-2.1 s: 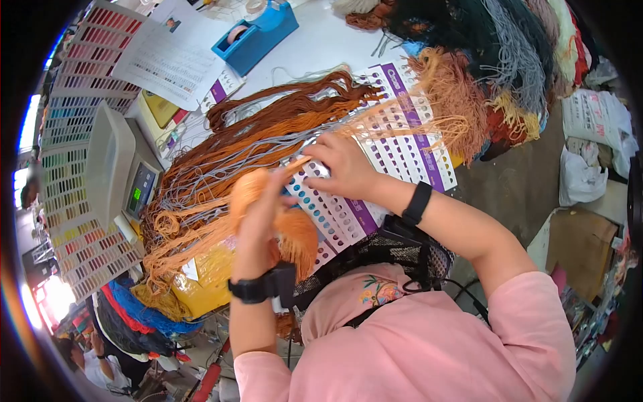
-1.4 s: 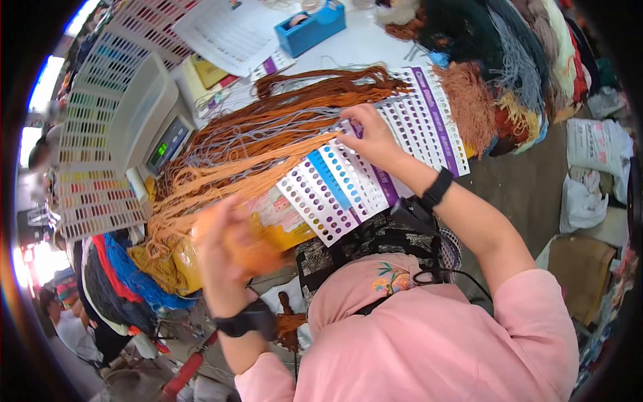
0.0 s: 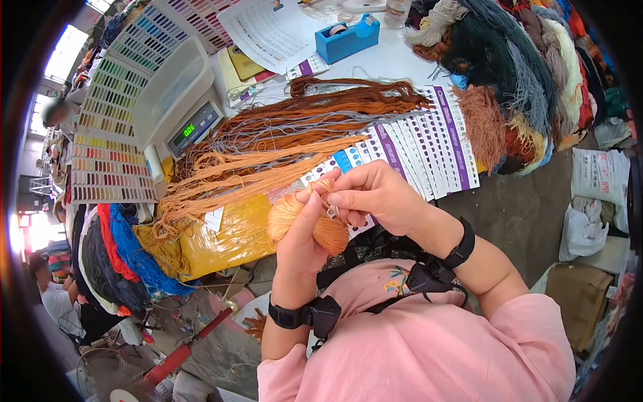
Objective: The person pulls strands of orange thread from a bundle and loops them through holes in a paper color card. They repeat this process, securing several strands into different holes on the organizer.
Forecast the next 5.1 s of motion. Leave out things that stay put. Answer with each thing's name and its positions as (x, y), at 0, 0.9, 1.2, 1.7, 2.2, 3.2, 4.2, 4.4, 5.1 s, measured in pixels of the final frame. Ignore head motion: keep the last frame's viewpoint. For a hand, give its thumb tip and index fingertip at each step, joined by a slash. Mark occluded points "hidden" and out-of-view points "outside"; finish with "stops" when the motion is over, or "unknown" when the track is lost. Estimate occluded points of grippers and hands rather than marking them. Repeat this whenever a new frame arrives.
orange thread bundle: (304, 219) (306, 222) (301, 224) (303, 229) (300, 231) (297, 229) (242, 268) (249, 254) (189, 289)
left hand: (309, 194)/(330, 175) (297, 197)/(327, 169) (287, 198)/(322, 169) (288, 201)/(328, 174) (298, 203)/(324, 182) (301, 202)/(312, 194) (198, 288)/(199, 282) (184, 291)/(183, 287) (156, 291)/(160, 289)
right hand: (336, 195)/(331, 202) (323, 201)/(323, 206) (326, 197)/(329, 205) (321, 211)/(318, 217) (328, 208)/(340, 219) (326, 203)/(323, 209) (552, 53)/(555, 61) (588, 40)/(589, 44) (580, 46)/(580, 49)

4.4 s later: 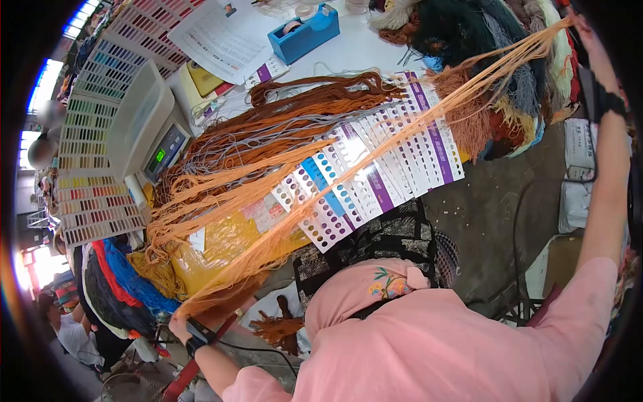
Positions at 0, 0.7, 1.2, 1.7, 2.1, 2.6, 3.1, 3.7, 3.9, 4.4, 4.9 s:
orange thread bundle: (211, 299) (187, 309) (184, 258) (319, 144) (308, 141) (303, 141) (309, 140) (241, 179) (232, 191) (185, 221) (239, 270)
white and purple color card with holes: (363, 171) (363, 171) (363, 171) (370, 166) (374, 163) (374, 160) (378, 160) (374, 168) (374, 168) (370, 167) (351, 177)
left hand: (183, 311)/(182, 307) (157, 316)/(161, 312) (152, 233)/(155, 226) (362, 135)/(361, 139) (347, 137)/(347, 139) (332, 134)/(332, 136) (342, 133)/(339, 131) (234, 157)/(235, 153) (219, 161)/(223, 159) (130, 191)/(131, 194) (209, 242)/(236, 225)

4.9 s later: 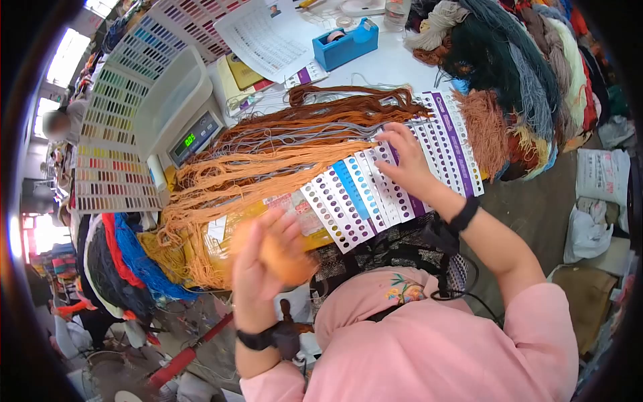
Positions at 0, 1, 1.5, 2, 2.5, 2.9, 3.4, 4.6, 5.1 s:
orange thread bundle: (269, 253) (302, 247) (299, 253) (296, 252) (297, 253) (299, 257) (302, 259) (296, 256) (281, 267)
left hand: (244, 222)/(273, 209) (314, 227)/(331, 209) (306, 234)/(328, 215) (309, 230)/(318, 215) (308, 229)/(324, 218) (283, 233)/(322, 215) (296, 245)/(317, 208) (312, 241)/(316, 220) (287, 244)/(304, 238)
right hand: (379, 162)/(380, 141) (348, 228)/(344, 230) (337, 227)/(333, 233) (335, 234)/(329, 236) (325, 243)/(323, 244) (341, 227)/(344, 235) (316, 237)/(326, 246) (324, 239)/(323, 240) (348, 243)/(346, 247)

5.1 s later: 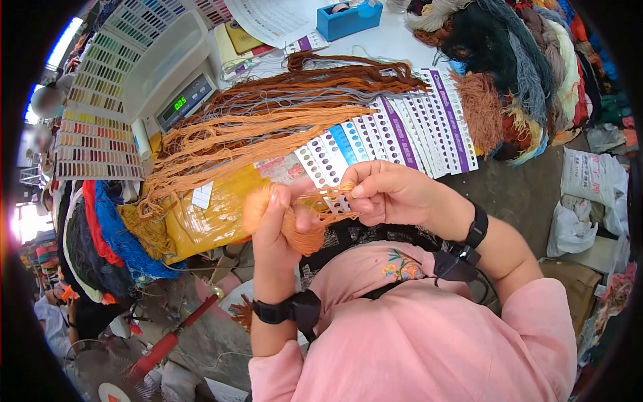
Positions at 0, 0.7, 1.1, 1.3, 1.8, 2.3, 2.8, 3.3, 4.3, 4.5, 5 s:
orange thread bundle: (281, 216) (224, 264) (215, 232) (317, 156) (370, 115) (364, 118) (364, 117) (353, 125) (318, 183) (302, 202) (303, 212)
white and purple color card with holes: (392, 137) (392, 137) (392, 137) (392, 137) (405, 138) (411, 143) (408, 140) (409, 142) (401, 144) stops
left hand: (289, 191)/(308, 185) (181, 283)/(182, 278) (172, 199)/(183, 184) (299, 91)/(315, 90) (399, 108)/(399, 112) (394, 108)/(394, 110) (373, 95)/(378, 94) (366, 95)/(364, 103) (317, 160)/(347, 150) (301, 176)/(329, 160) (301, 186)/(334, 160)
right hand: (359, 188)/(357, 192) (562, 41)/(560, 39) (542, 32)/(538, 31) (422, 85)/(421, 86) (408, 103)/(414, 100) (404, 120)/(403, 104) (403, 111)/(405, 100) (398, 116)/(403, 102) (345, 173)/(341, 181) (345, 181)/(339, 189) (334, 185)/(330, 190)

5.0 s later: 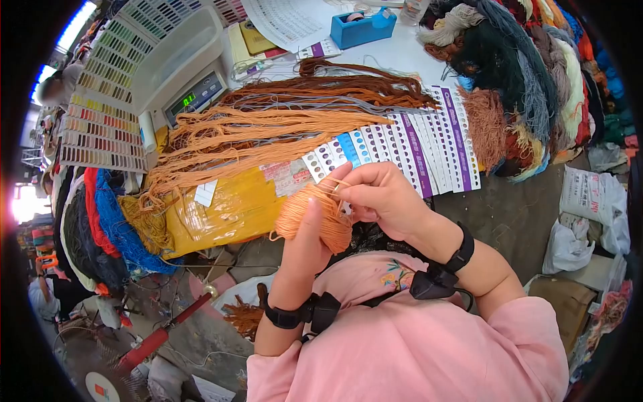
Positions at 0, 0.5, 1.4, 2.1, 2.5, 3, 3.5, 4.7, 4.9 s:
orange thread bundle: (311, 216) (304, 219) (301, 215) (306, 216) (306, 217) (298, 226) (250, 239) (383, 127) (386, 126)
white and purple color card with holes: (405, 156) (405, 156) (405, 156) (405, 156) (405, 156) (405, 156) (405, 156) (422, 150) (423, 151)
left hand: (312, 191)/(343, 168) (281, 189)/(333, 173) (316, 198)/(328, 185) (310, 191)/(333, 175) (301, 190)/(329, 172) (313, 207)/(323, 216) (177, 245)/(178, 242) (411, 127)/(411, 130) (409, 119)/(411, 121)
right hand: (344, 192)/(339, 197) (349, 194)/(347, 199) (337, 211)/(331, 212) (344, 198)/(343, 206) (339, 206)/(338, 210) (363, 216)/(367, 221) (546, 78)/(545, 83) (424, 124)/(428, 114) (419, 137)/(420, 116)

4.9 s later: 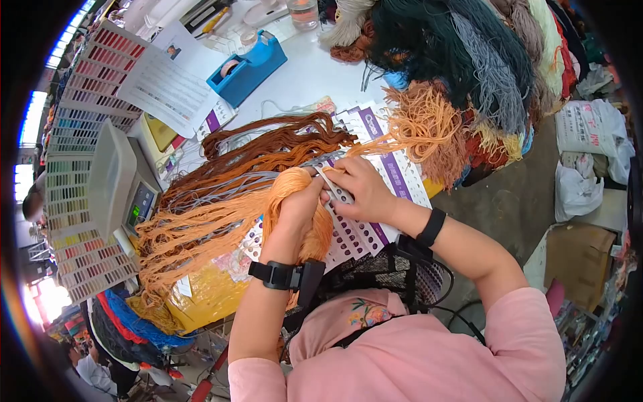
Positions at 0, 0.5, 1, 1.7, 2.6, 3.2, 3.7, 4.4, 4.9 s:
orange thread bundle: (295, 199) (284, 209) (272, 233) (228, 317) (235, 338) (238, 345) (233, 346) (238, 349) (236, 351)
white and purple color card with holes: (352, 206) (350, 210) (349, 211) (323, 231) stops
left hand: (322, 176)/(325, 177) (295, 176)/(302, 178) (272, 187)/(279, 193) (201, 296)/(223, 274) (218, 324)/(246, 295) (214, 335)/(244, 308) (232, 332)/(243, 319) (225, 348)/(236, 308) (209, 347)/(239, 308)
right hand: (336, 200)/(330, 174) (338, 190)/(334, 171) (331, 190)/(327, 169) (310, 218)/(309, 204) (250, 322)/(250, 322) (253, 336)/(253, 336) (253, 336)/(255, 338) (240, 333)/(245, 338) (244, 341)/(244, 341)

